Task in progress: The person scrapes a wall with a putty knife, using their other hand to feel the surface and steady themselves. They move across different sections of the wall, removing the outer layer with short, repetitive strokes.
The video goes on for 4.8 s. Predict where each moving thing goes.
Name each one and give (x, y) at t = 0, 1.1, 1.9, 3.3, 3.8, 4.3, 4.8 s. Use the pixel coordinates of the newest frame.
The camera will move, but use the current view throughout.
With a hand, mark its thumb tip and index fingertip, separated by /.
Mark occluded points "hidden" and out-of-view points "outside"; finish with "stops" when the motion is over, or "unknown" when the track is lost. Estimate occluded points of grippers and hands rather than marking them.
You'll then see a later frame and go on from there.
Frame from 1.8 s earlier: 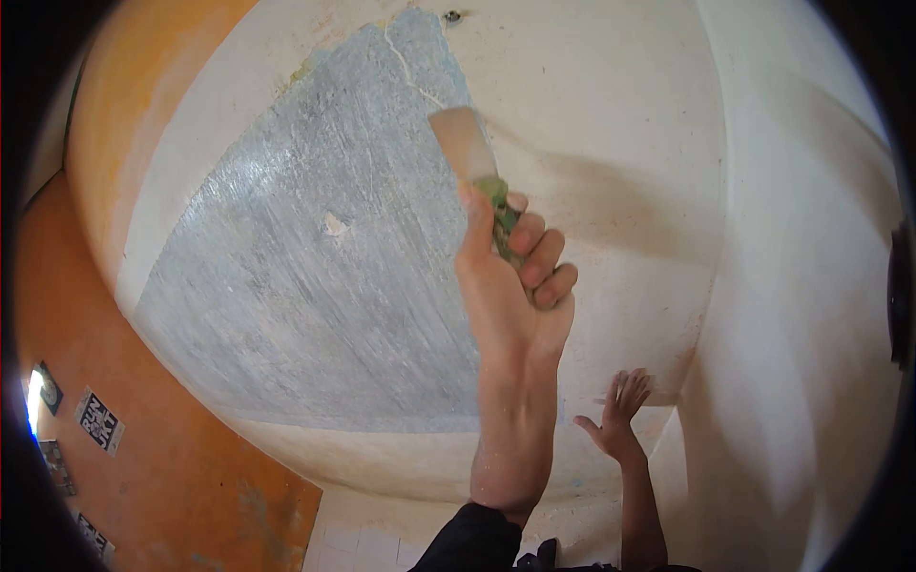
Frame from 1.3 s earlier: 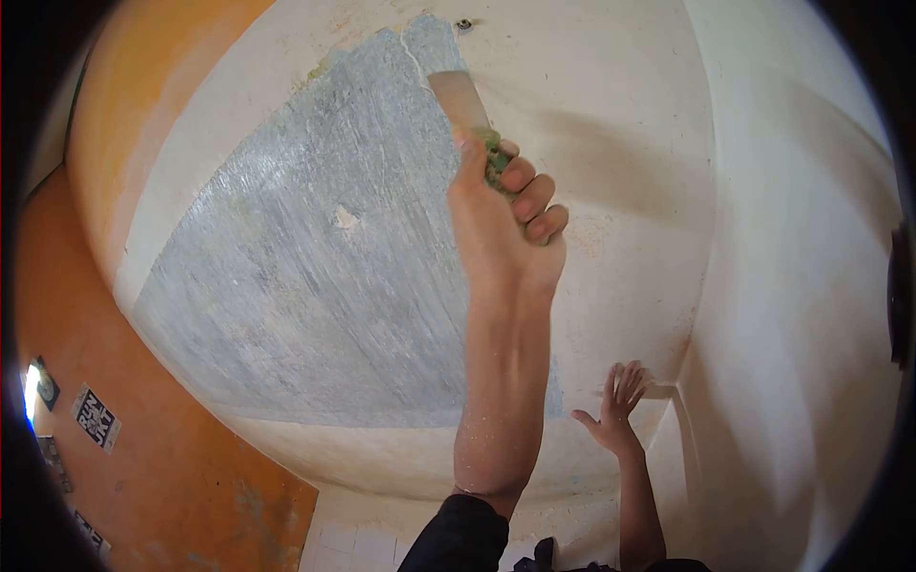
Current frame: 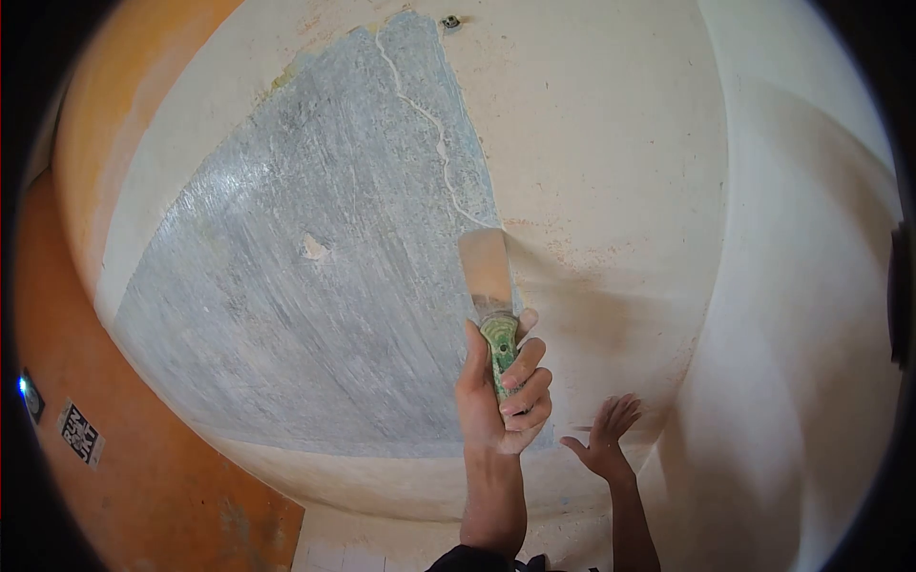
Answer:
green-handled putty knife: (495, 317) (486, 242) (489, 287) (475, 342) (490, 401) (493, 297) (486, 282)
left hand: (466, 326)/(519, 324) (446, 248)/(502, 255) (455, 292)/(504, 304) (442, 349)/(503, 352) (440, 426)/(469, 413) (348, 418)/(352, 418) (344, 416)/(348, 417)
right hand: (561, 441)/(609, 399) (564, 442)/(609, 398) (562, 443)/(610, 399) (563, 447)/(606, 402) (487, 433)/(494, 402) (494, 340)/(494, 297) (497, 327)/(490, 279)

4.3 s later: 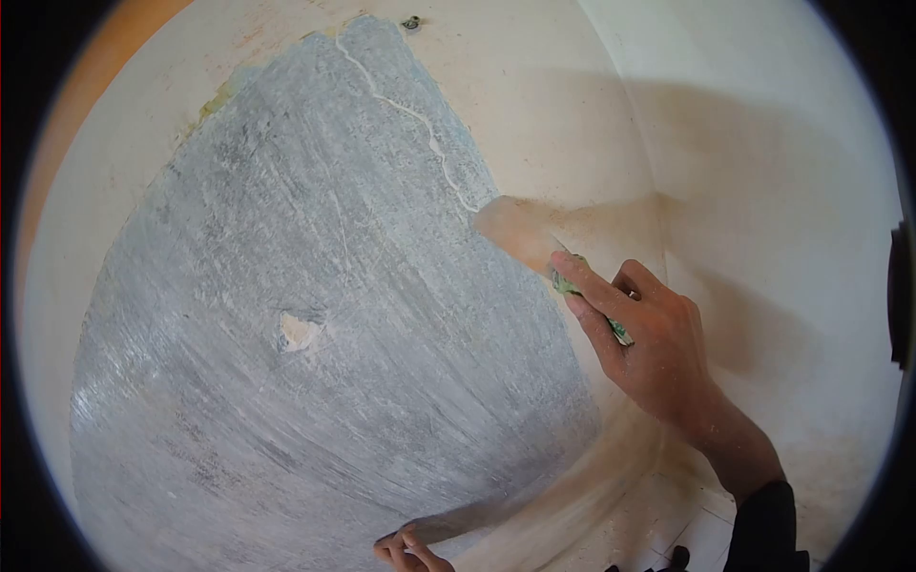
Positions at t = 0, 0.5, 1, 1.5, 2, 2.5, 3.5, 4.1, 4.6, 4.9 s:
green-handled putty knife: (557, 266) (548, 251) (556, 243) (556, 250) (537, 207) (529, 192) (488, 150) (519, 160) (498, 132) (518, 146)
left hand: (411, 535)/(411, 534) (408, 535)/(410, 535) (412, 534)/(416, 537) (413, 532)/(414, 533) (416, 535)/(416, 536) (414, 535)/(414, 537) (366, 519)/(374, 510) (308, 386)/(314, 388) stops
right hand: (578, 308)/(563, 262) (580, 290)/(554, 243) (578, 280)/(558, 229) (584, 290)/(563, 242) (569, 246)/(543, 202) (561, 225)/(541, 199) (512, 196)/(510, 160) (539, 189)/(531, 166) (517, 159)/(509, 148) (534, 162)/(533, 164)

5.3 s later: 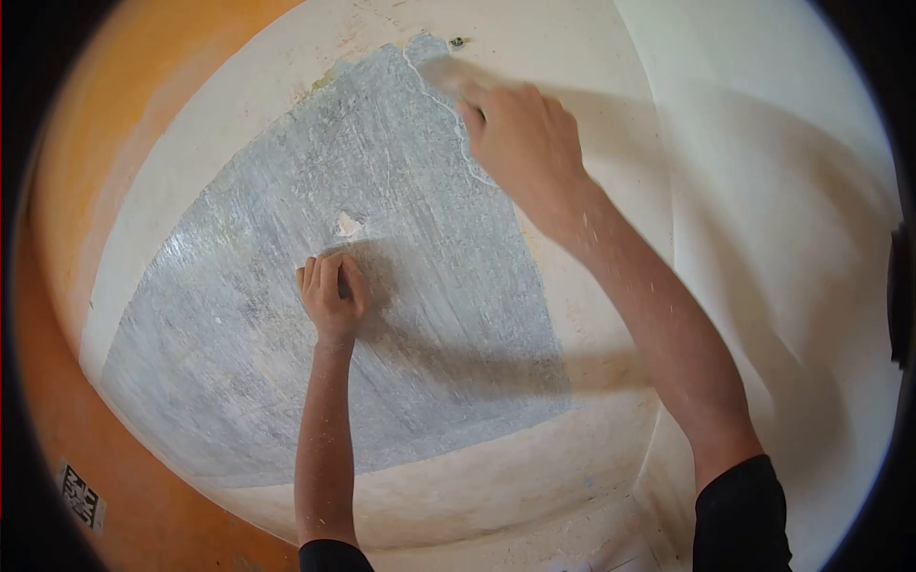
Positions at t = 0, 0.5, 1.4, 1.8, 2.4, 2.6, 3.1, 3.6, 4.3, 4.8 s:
green-handled putty knife: (467, 97) (443, 70) (474, 113) (491, 164) (468, 167) (460, 154) (475, 174) (509, 187) (507, 162) (503, 161)
right hand: (477, 111)/(481, 114) (461, 91)/(459, 87) (487, 135)/(488, 115) (515, 200)/(509, 179) (477, 185)/(477, 166) (467, 179)/(472, 167) (478, 201)/(478, 176) (514, 211)/(515, 190) (511, 187)/(509, 168) (514, 181)/(509, 167)

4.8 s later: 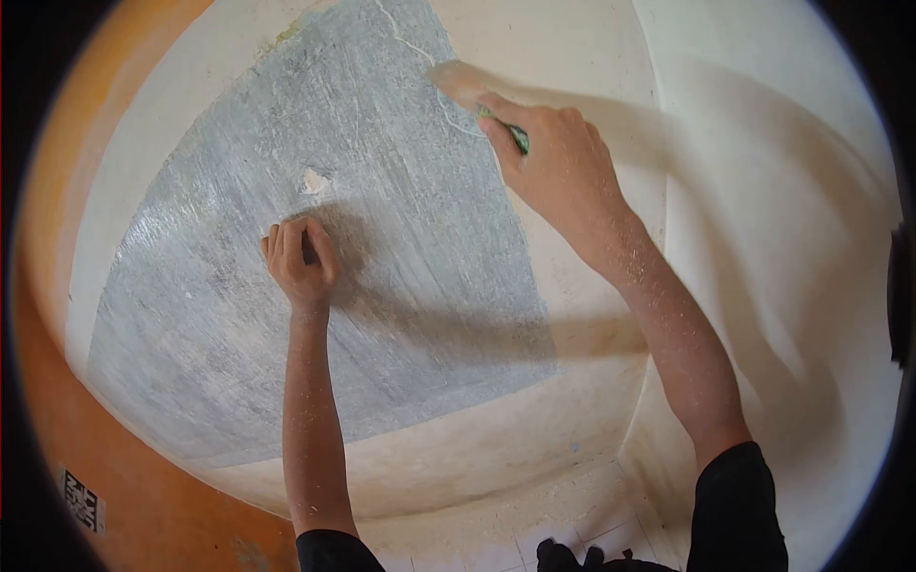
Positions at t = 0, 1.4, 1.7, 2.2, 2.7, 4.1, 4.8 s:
green-handled putty knife: (484, 104) (484, 99) (469, 81) (451, 53) (459, 55) (412, 21) (495, 200)
right hand: (495, 126)/(490, 112) (489, 120)/(487, 101) (472, 98)/(473, 92) (456, 75)/(463, 63) (470, 77)/(476, 61) (410, 46)/(422, 37) (501, 235)/(497, 197)

